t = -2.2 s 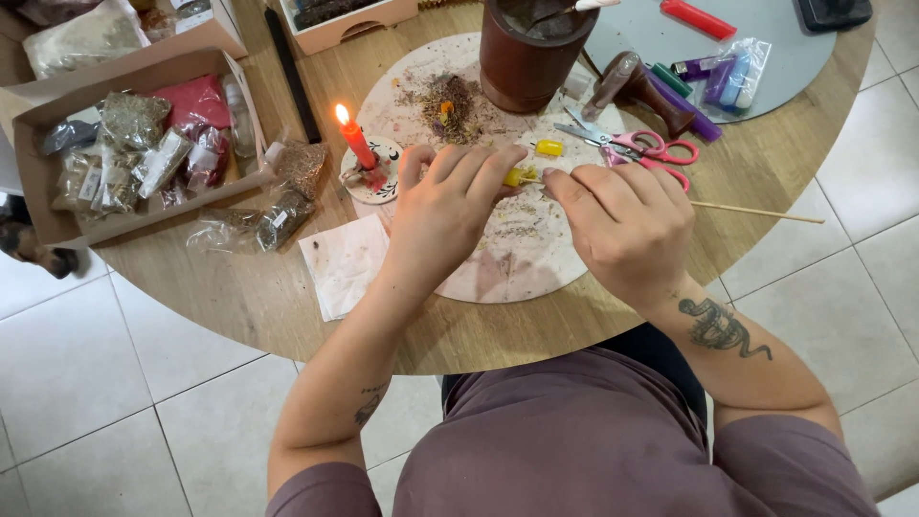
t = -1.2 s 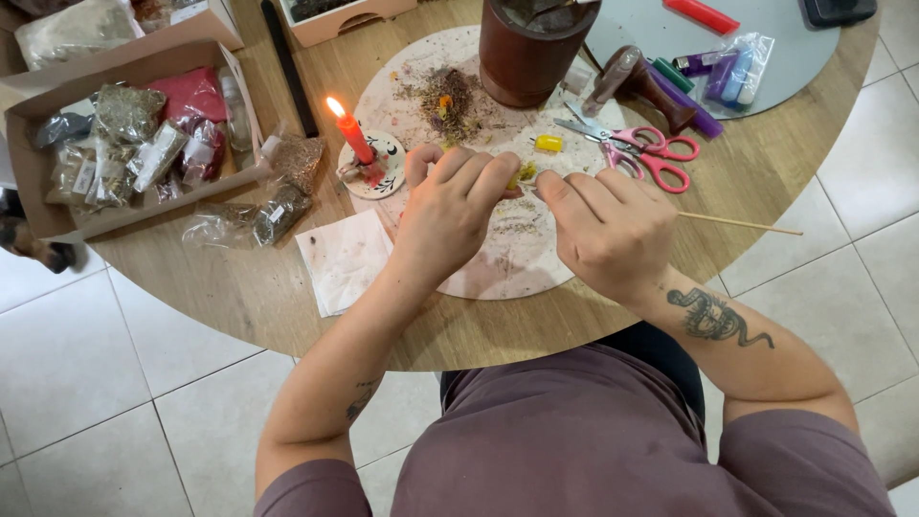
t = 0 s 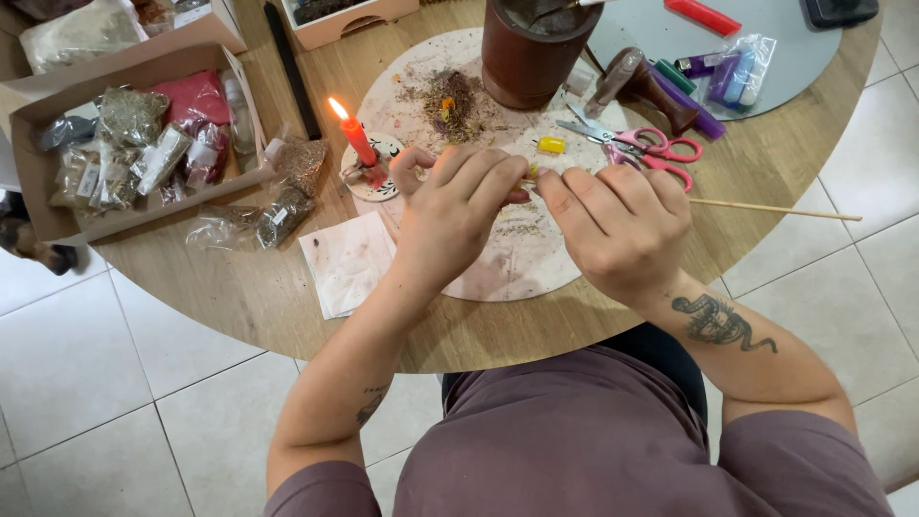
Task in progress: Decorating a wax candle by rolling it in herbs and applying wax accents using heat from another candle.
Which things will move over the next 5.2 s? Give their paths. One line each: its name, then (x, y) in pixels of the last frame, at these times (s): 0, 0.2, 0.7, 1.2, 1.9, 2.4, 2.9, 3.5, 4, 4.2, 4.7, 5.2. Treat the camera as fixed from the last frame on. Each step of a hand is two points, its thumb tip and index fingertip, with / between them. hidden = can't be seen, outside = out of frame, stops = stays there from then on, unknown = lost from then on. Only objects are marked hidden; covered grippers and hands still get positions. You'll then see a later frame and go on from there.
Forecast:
herb-coated yellow candle: (523, 172) (522, 173) (511, 174) (489, 183) (484, 183) (498, 202) (506, 228) (510, 231) (485, 211) (485, 212) stops
wooden skewer with yellow wax tip: (698, 201) (696, 200) (693, 193) (687, 186) (673, 195) stops
left hand: (528, 182)/(524, 165) (524, 179)/(522, 166) (533, 188)/(522, 156) (464, 154)/(461, 132) (450, 202)/(441, 187) (494, 247)/(470, 166) (528, 299)/(491, 214) (523, 288)/(492, 217) (441, 205)/(453, 197) (467, 225)/(463, 190) (508, 259)/(476, 205) (498, 259)/(475, 201)
right hand: (561, 182)/(549, 180) (563, 182)/(545, 179) (553, 170)/(548, 175) (618, 178)/(610, 177) (540, 175)/(535, 162) (532, 219)/(533, 159) (516, 260)/(522, 205) (533, 246)/(527, 211) (537, 194)/(516, 185) (531, 202)/(511, 185) (505, 243)/(498, 197) (499, 248)/(494, 191)

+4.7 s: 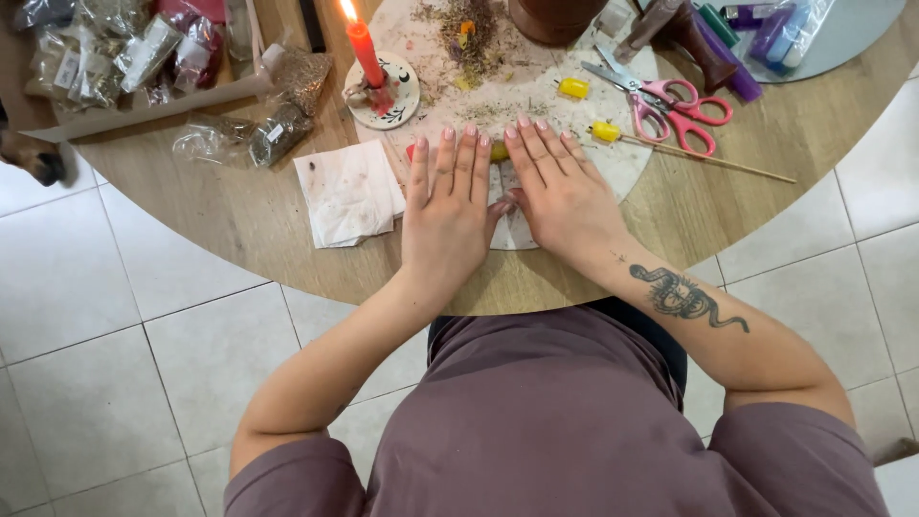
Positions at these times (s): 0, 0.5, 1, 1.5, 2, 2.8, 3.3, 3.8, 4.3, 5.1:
herb-coated yellow candle: (497, 149) (498, 148) (496, 143) (498, 134) (498, 139) (499, 144) (484, 112) (494, 108) hidden hidden
left hand: (511, 200)/(485, 137) (501, 198)/(484, 131) (499, 193)/(483, 121) (498, 179)/(483, 108) (501, 181)/(484, 110) (490, 198)/(487, 131) (431, 116)/(446, 119) (479, 138)/(482, 77) (502, 160)/(490, 92) (501, 173)/(489, 99)
right hand: (510, 182)/(509, 130) (503, 187)/(505, 124) (504, 180)/(503, 116) (502, 169)/(501, 104) (505, 169)/(500, 107) (523, 175)/(505, 130) (540, 114)/(514, 96) (536, 123)/(502, 87) (506, 146)/(500, 98) (502, 143)/(499, 98)

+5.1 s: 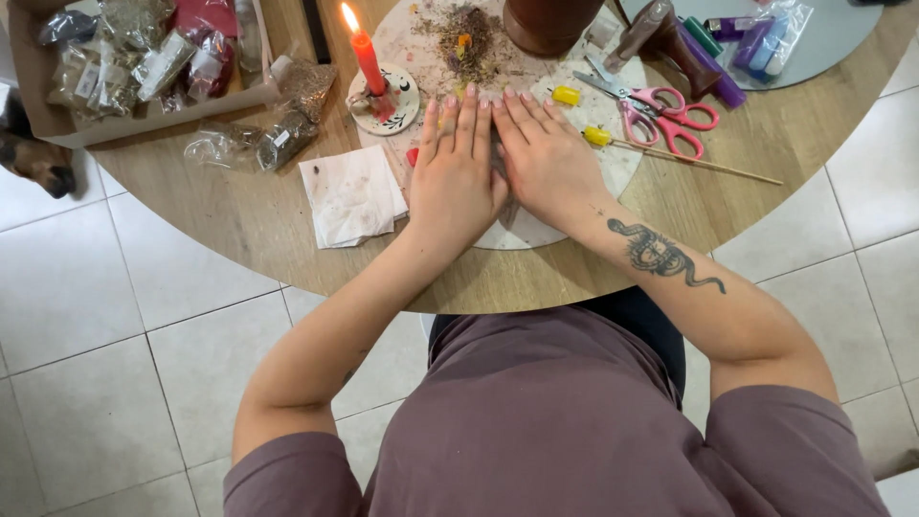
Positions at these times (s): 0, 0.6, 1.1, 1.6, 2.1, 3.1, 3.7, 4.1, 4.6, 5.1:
left hand: (497, 175)/(485, 105) (499, 167)/(485, 100) (496, 186)/(484, 114) (492, 181)/(484, 109) (495, 185)/(488, 115) (475, 49)/outside (514, 73)/(519, 48) (513, 71)/(516, 42) (520, 79)/(532, 52) (508, 72)/(526, 51)
right hand: (497, 146)/(494, 103) (498, 145)/(494, 100) (498, 153)/(492, 109) (502, 146)/(494, 103) (508, 156)/(498, 114) (535, 102)/(519, 82) (534, 102)/(510, 88) (515, 121)/(507, 104) (513, 118)/(509, 109) (511, 132)/(515, 117)

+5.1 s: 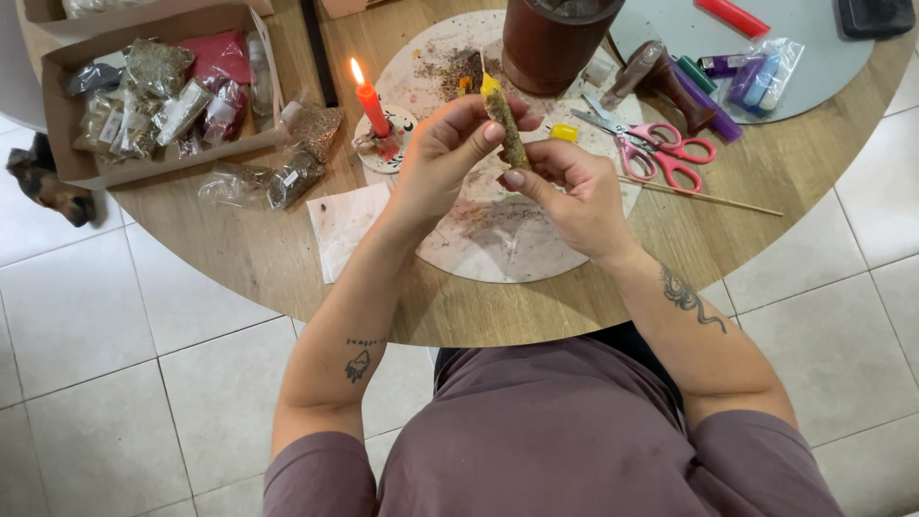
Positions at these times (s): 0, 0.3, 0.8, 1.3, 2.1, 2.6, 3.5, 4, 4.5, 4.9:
herb-coated yellow candle: (504, 124) (500, 135) (508, 139) (538, 194) (553, 209) (543, 210) (542, 206) (541, 211) (555, 191) (569, 171)
left hand: (503, 125)/(520, 105) (491, 121)/(513, 114) (492, 127)/(520, 87) (469, 191)/(474, 189) (527, 248)/(538, 186) (531, 254)/(537, 189) (537, 249)/(536, 184) (535, 251)/(536, 186) (536, 259)/(539, 192) (509, 103)/(512, 51)
right hand: (508, 178)/(512, 163) (506, 184)/(511, 172) (521, 174)/(515, 150) (551, 194)/(548, 180) (559, 226)/(553, 185) (545, 237)/(548, 188) (544, 234)/(546, 184) (541, 241)/(545, 190) (557, 237)/(548, 197) (576, 176)/(562, 141)

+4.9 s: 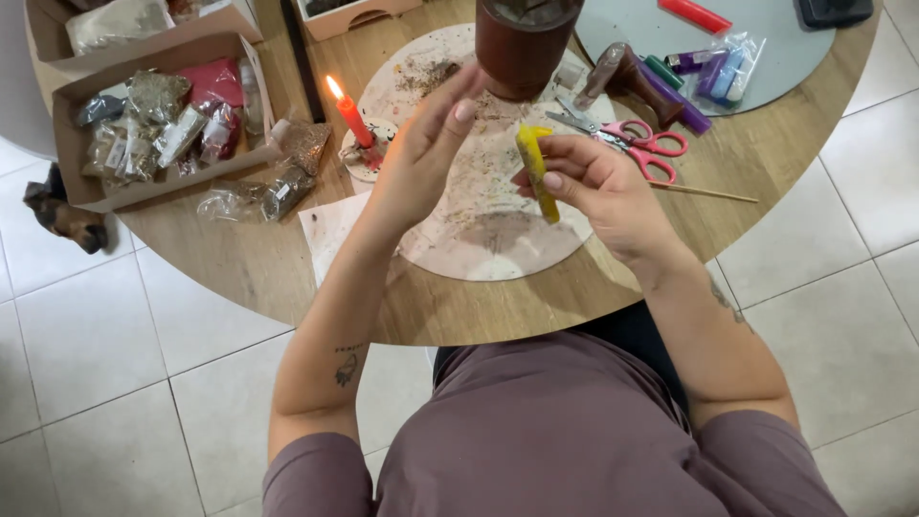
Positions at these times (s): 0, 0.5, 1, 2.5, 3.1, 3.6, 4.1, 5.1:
herb-coated yellow candle: (538, 174) (499, 167) (488, 143) (482, 140) (484, 142) (484, 134) (493, 126) (488, 135)
left hand: (471, 114)/(474, 66) (485, 129)/(516, 119) (476, 122)/(500, 102) (469, 123)/(498, 110) (477, 133)/(506, 129) (482, 135)/(509, 124) (497, 146)/(513, 131) (508, 155)/(518, 129)
right hand: (544, 178)/(531, 146) (514, 167)/(492, 148) (497, 182)/(491, 156) (501, 185)/(498, 171) (500, 189)/(499, 171) (507, 181)/(498, 164) (519, 170)/(507, 152) (509, 178)/(515, 153)

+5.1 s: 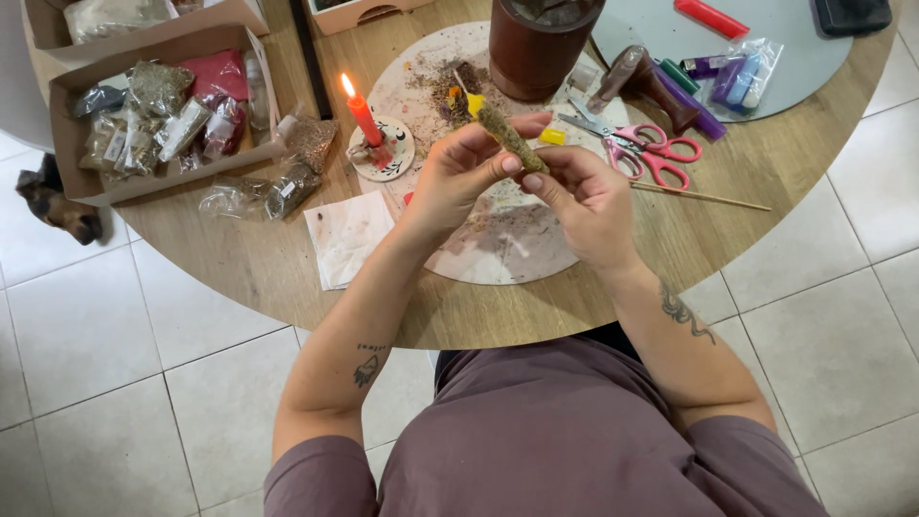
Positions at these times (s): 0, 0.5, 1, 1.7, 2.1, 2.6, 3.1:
herb-coated yellow candle: (507, 135) (510, 200) (515, 194) stops
brown clay pot: (540, 42) (540, 42) (558, 18) (585, 59) (592, 59) (610, 58) (643, 56)
white-handled stirring utensil: hidden hidden outside (577, 117) (574, 131) (612, 104) (628, 111)
left hand: (528, 156)/(538, 129) (461, 193)/(456, 181) (578, 49)/outside (562, 133)/(568, 39) (570, 125)/(574, 35) (569, 133)/(591, 37) (609, 117)/(639, 27)
right hand: (526, 179)/(532, 154) (539, 208)/(537, 175) outside/(648, 2) (593, 128)/(578, 116) (590, 130)/(580, 120) (630, 108)/(622, 101) (668, 124)/(637, 109)

